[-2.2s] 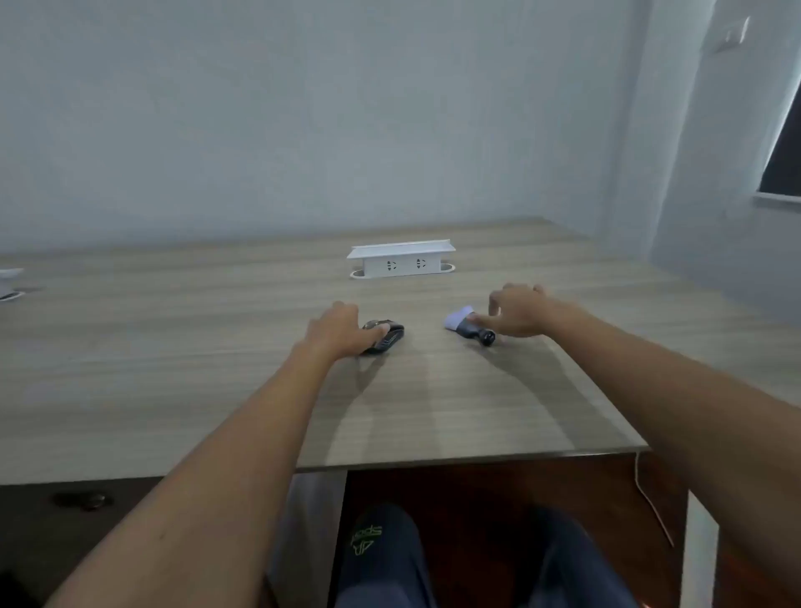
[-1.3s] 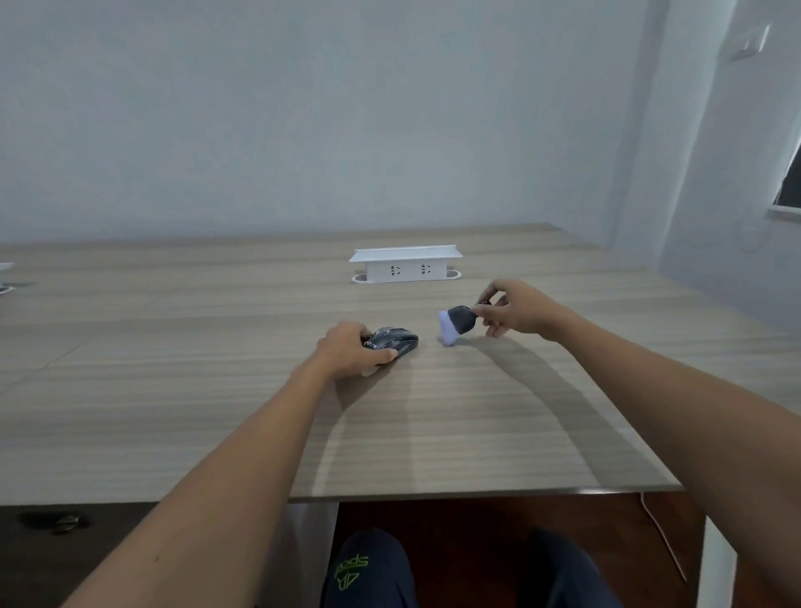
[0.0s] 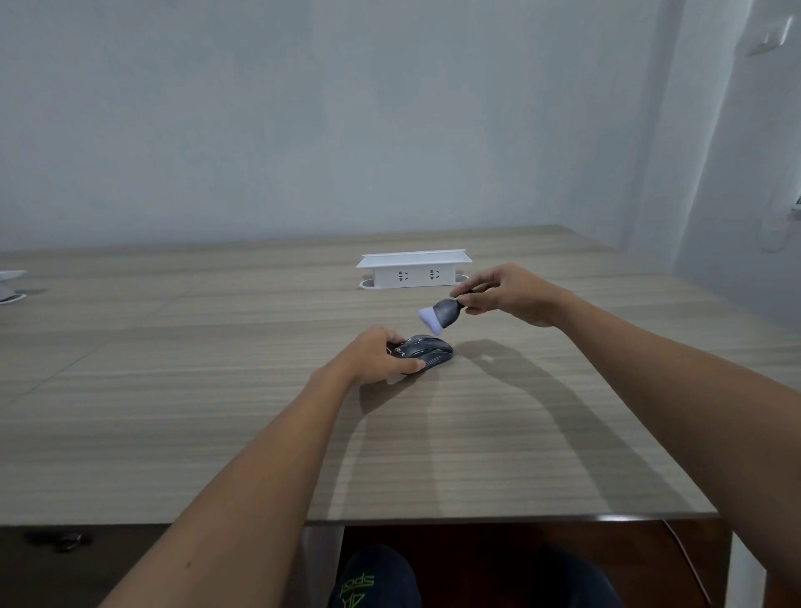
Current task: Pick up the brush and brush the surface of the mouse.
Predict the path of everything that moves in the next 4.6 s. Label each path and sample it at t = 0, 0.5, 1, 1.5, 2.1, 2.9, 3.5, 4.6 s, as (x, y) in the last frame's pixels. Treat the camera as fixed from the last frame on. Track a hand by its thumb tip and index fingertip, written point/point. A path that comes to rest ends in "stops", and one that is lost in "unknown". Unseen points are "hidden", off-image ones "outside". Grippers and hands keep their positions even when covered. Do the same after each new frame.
black-handled brush with pale bristles: (446, 312) (444, 322) (442, 322) (442, 321) (426, 315) (450, 319) (437, 318) (437, 323)
right hand: (463, 302)/(456, 296) (455, 306)/(455, 300) (454, 306)/(455, 309) (447, 302)/(451, 311) (429, 296)/(435, 303) (447, 300)/(454, 308) (440, 297)/(446, 309) (445, 300)/(447, 311)

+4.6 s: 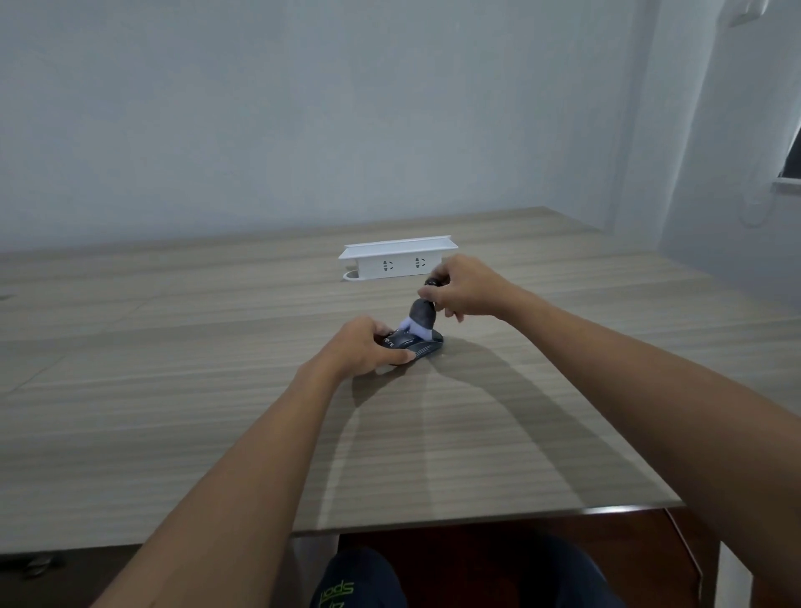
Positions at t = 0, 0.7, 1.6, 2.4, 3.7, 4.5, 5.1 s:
black-handled brush with pale bristles: (423, 313) (432, 311) (437, 312) (438, 308) (454, 314) (429, 316) (455, 325)
right hand: (431, 289)/(434, 301) (440, 289)/(446, 303) (442, 290)/(448, 304) (437, 289)/(455, 299) (443, 297)/(455, 302) (430, 290)/(440, 304) (463, 308)/(467, 319)

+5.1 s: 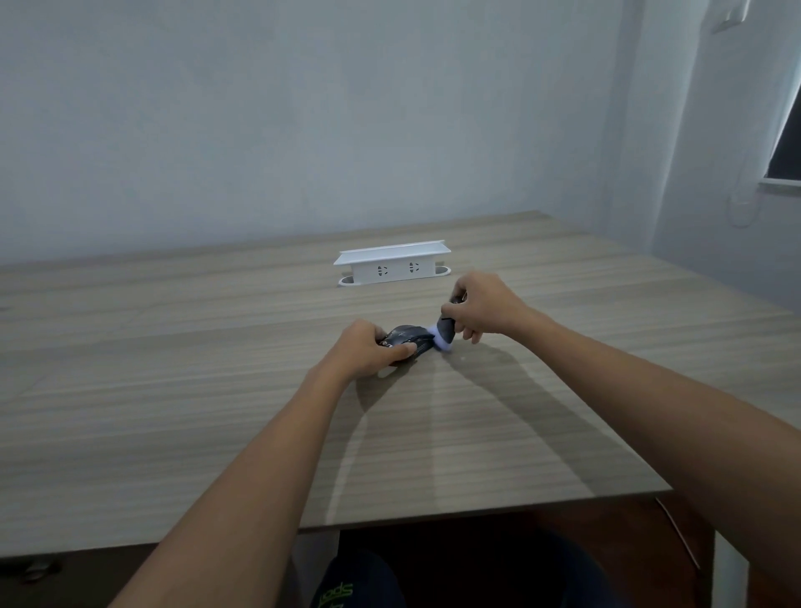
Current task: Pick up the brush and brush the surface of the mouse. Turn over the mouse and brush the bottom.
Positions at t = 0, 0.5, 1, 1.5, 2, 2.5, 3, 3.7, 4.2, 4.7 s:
black-handled brush with pale bristles: (447, 327) (435, 328) (433, 327) (439, 324) (436, 326) (433, 328) (430, 331) (419, 339) stops
left hand: (410, 344)/(388, 359) (401, 335)/(394, 348) stops
right hand: (453, 310)/(458, 320) (451, 319)/(450, 339) (454, 321)/(453, 338) (450, 331)/(451, 338) (446, 332)/(442, 332) (442, 338)/(440, 335) (445, 332)/(437, 343) (435, 333)/(434, 334) stops

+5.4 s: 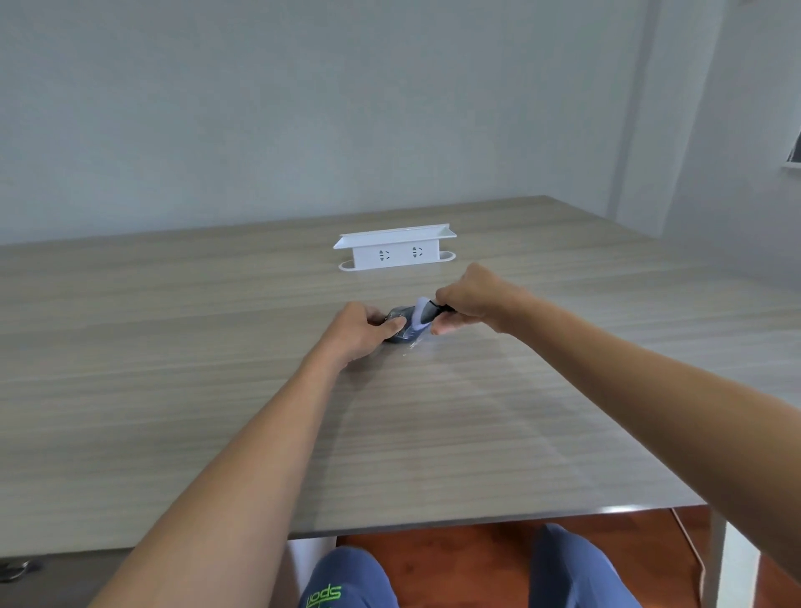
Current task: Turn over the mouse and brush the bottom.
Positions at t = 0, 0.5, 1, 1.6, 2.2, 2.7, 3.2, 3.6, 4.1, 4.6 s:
black-handled brush with pale bristles: (429, 312) (422, 319) (422, 314) (423, 319) (425, 319) (435, 312) (441, 292) (437, 300) (434, 302) (421, 295)
left hand: (399, 318)/(390, 337) (400, 318)/(394, 331) (401, 319)/(395, 333) (401, 318)/(396, 328) (401, 319)/(398, 329) (400, 319)/(401, 329) (412, 326)/(398, 335) (411, 338)/(398, 335) (404, 315)/(387, 341) (387, 293)/(389, 332)
right hand: (449, 309)/(432, 321) (437, 317)/(424, 330) (438, 310)/(424, 323) (434, 319)/(426, 327) (441, 315)/(433, 323) (449, 312)/(448, 315) (457, 282)/(459, 290) (455, 291)/(453, 304) (450, 290)/(447, 303) (430, 284)/(430, 288)

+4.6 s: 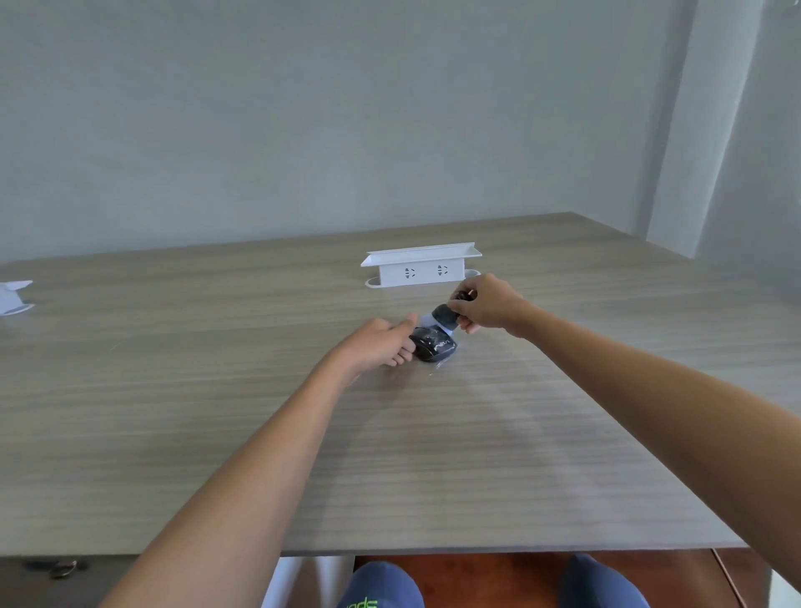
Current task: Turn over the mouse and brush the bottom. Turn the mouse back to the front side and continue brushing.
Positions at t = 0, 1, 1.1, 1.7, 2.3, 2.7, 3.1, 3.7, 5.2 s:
black-handled brush with pale bristles: (447, 315) (462, 313) (464, 309) (432, 316) (439, 316) (430, 316) (440, 315) (432, 316) (451, 320)
left hand: (414, 312)/(415, 351) (423, 357)/(425, 326) (422, 359)/(425, 334) (429, 363)/(424, 345) (432, 367)/(424, 352) (432, 366)/(426, 351) (432, 366)/(425, 353) (433, 363)/(436, 349) (434, 367)/(423, 360)
right hand: (456, 304)/(456, 308) (470, 296)/(475, 309) (471, 294)/(477, 306) (432, 302)/(444, 310) (439, 303)/(451, 310) (431, 304)/(445, 309) (441, 306)/(458, 311) (439, 301)/(448, 312) (461, 304)/(471, 315)

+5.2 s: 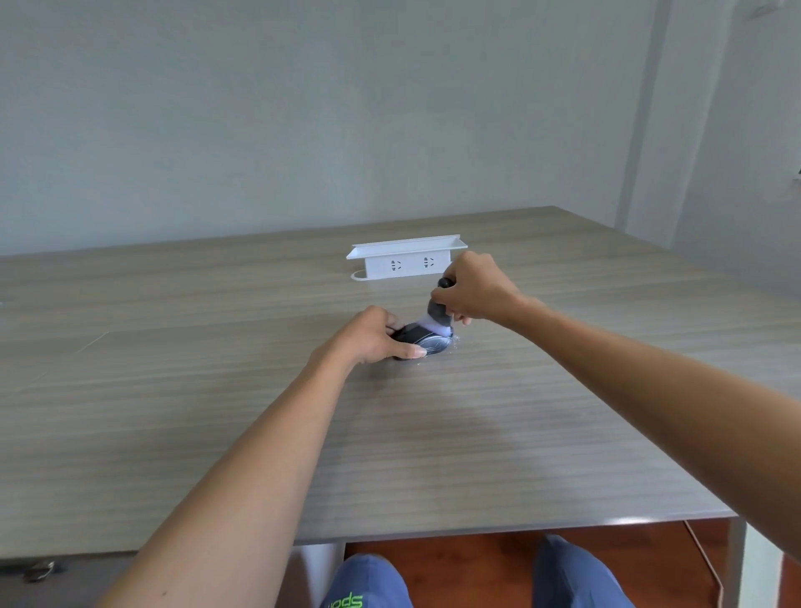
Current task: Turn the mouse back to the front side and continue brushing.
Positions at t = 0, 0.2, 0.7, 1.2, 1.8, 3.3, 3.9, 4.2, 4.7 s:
black-handled brush with pale bristles: (439, 310) (432, 311) (435, 314) (435, 316) (449, 312) (445, 316) (434, 329) (437, 330) (435, 336)
left hand: (422, 357)/(412, 350) (424, 357)/(411, 350) (423, 357)/(411, 346) (420, 357)/(411, 345) (423, 358)/(412, 349) (416, 328)/(408, 336) stops
right hand: (448, 294)/(459, 305) (441, 295)/(455, 306) (447, 303)/(457, 316) (447, 302)/(461, 313) (453, 298)/(470, 302) (457, 314)/(459, 326) (451, 319)/(441, 337) (452, 323)/(443, 338) (448, 331)/(440, 346)

